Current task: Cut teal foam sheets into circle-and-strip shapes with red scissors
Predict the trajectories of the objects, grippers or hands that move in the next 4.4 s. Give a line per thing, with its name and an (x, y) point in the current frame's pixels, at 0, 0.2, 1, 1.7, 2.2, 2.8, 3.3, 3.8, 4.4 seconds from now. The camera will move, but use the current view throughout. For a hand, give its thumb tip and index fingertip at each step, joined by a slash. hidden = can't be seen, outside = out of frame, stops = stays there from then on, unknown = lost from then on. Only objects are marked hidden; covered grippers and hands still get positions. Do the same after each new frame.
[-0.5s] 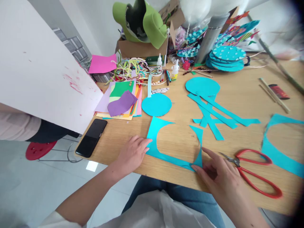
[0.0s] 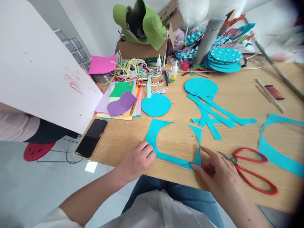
left hand: (148, 153)/(152, 156) (147, 161)/(153, 156) (161, 174)/(165, 157) (170, 184)/(172, 161) (173, 183)/(177, 162) (178, 183)/(190, 165) (178, 185)/(190, 165) (178, 185)/(193, 166) (177, 184)/(193, 166)
right hand: (195, 162)/(199, 149) (195, 162)/(199, 149) (195, 162)/(198, 150) (194, 162)/(198, 149) (195, 162)/(199, 150) (202, 161)/(201, 149) (203, 165)/(202, 151) stops

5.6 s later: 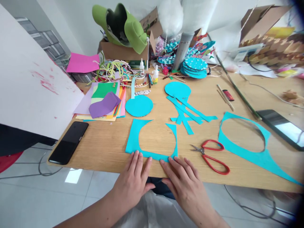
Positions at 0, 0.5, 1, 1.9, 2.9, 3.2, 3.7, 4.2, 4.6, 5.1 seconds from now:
left hand: (152, 185)/(151, 159) (153, 183)/(156, 160) (155, 184)/(157, 159) (152, 183)/(148, 157) (127, 150)/(128, 138) (128, 149)/(128, 141) (130, 148)/(124, 153) (131, 147)/(128, 150) (128, 147)/(130, 149) (128, 165)/(135, 153)

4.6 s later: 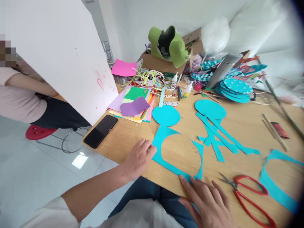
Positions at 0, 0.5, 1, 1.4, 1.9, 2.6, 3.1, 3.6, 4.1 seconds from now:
left hand: (151, 151)/(152, 154) (149, 168)/(157, 160) (161, 185)/(165, 163) (154, 167)/(152, 150) (154, 154)/(152, 156) (154, 152)/(149, 158) (154, 153)/(151, 156) (150, 153)/(161, 149) (154, 163)/(156, 162)

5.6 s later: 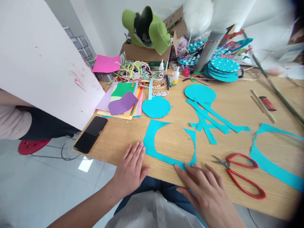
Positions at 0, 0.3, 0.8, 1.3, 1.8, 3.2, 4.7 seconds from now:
teal U-shaped foam sheet: (166, 160) (166, 160) (168, 159) (168, 159) (168, 162) (168, 145) (198, 177)
left hand: (147, 167)/(147, 149) (153, 172)/(152, 151) (166, 180)/(170, 163) (167, 180)/(170, 162) (164, 180)/(167, 162) (153, 147)/(150, 139) (202, 164)/(194, 153)
right hand: (181, 184)/(176, 168) (180, 184)/(176, 168) (180, 185)/(177, 166) (196, 194)/(193, 174) (185, 193)/(185, 170) (210, 153)/(202, 154) (184, 143)/(190, 141)

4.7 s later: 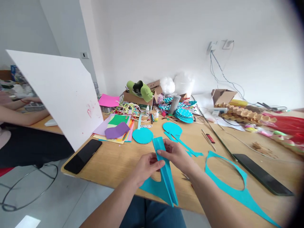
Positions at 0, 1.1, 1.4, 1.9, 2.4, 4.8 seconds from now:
teal U-shaped foam sheet: (165, 172) (163, 161) (154, 152) (155, 137) (155, 138) (149, 139)
red scissors: (187, 179) (187, 179) (187, 179) (198, 183) (177, 149) (166, 144)
teal foam offcut with oval hole: (234, 193) (234, 193) (234, 193) (238, 202) (217, 153) (217, 153)
left hand: (165, 162)/(164, 161) (167, 154)/(165, 158) (157, 145)/(158, 146) (155, 131)/(154, 132) (154, 132)/(153, 135) (147, 129)/(145, 129)
right hand: (157, 150)/(160, 151) (168, 131)/(169, 140) (182, 163)/(184, 169) (205, 191)/(196, 184) (170, 154)/(176, 151) (158, 147)/(163, 146)

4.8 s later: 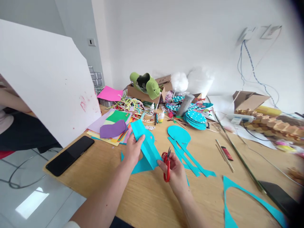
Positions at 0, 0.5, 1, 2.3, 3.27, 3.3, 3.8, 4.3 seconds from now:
teal U-shaped foam sheet: (147, 147) (151, 142) (164, 165) (146, 139) stops
red scissors: (167, 163) (169, 162) (193, 159) (163, 174) stops
left hand: (145, 134)/(144, 132) (154, 142)/(152, 144) (166, 169)/(166, 168) (148, 137)/(148, 137) stops
right hand: (157, 161)/(163, 159) (161, 158)/(166, 157) (174, 152)/(176, 153) (154, 165)/(160, 174) (154, 163)/(162, 173) stops

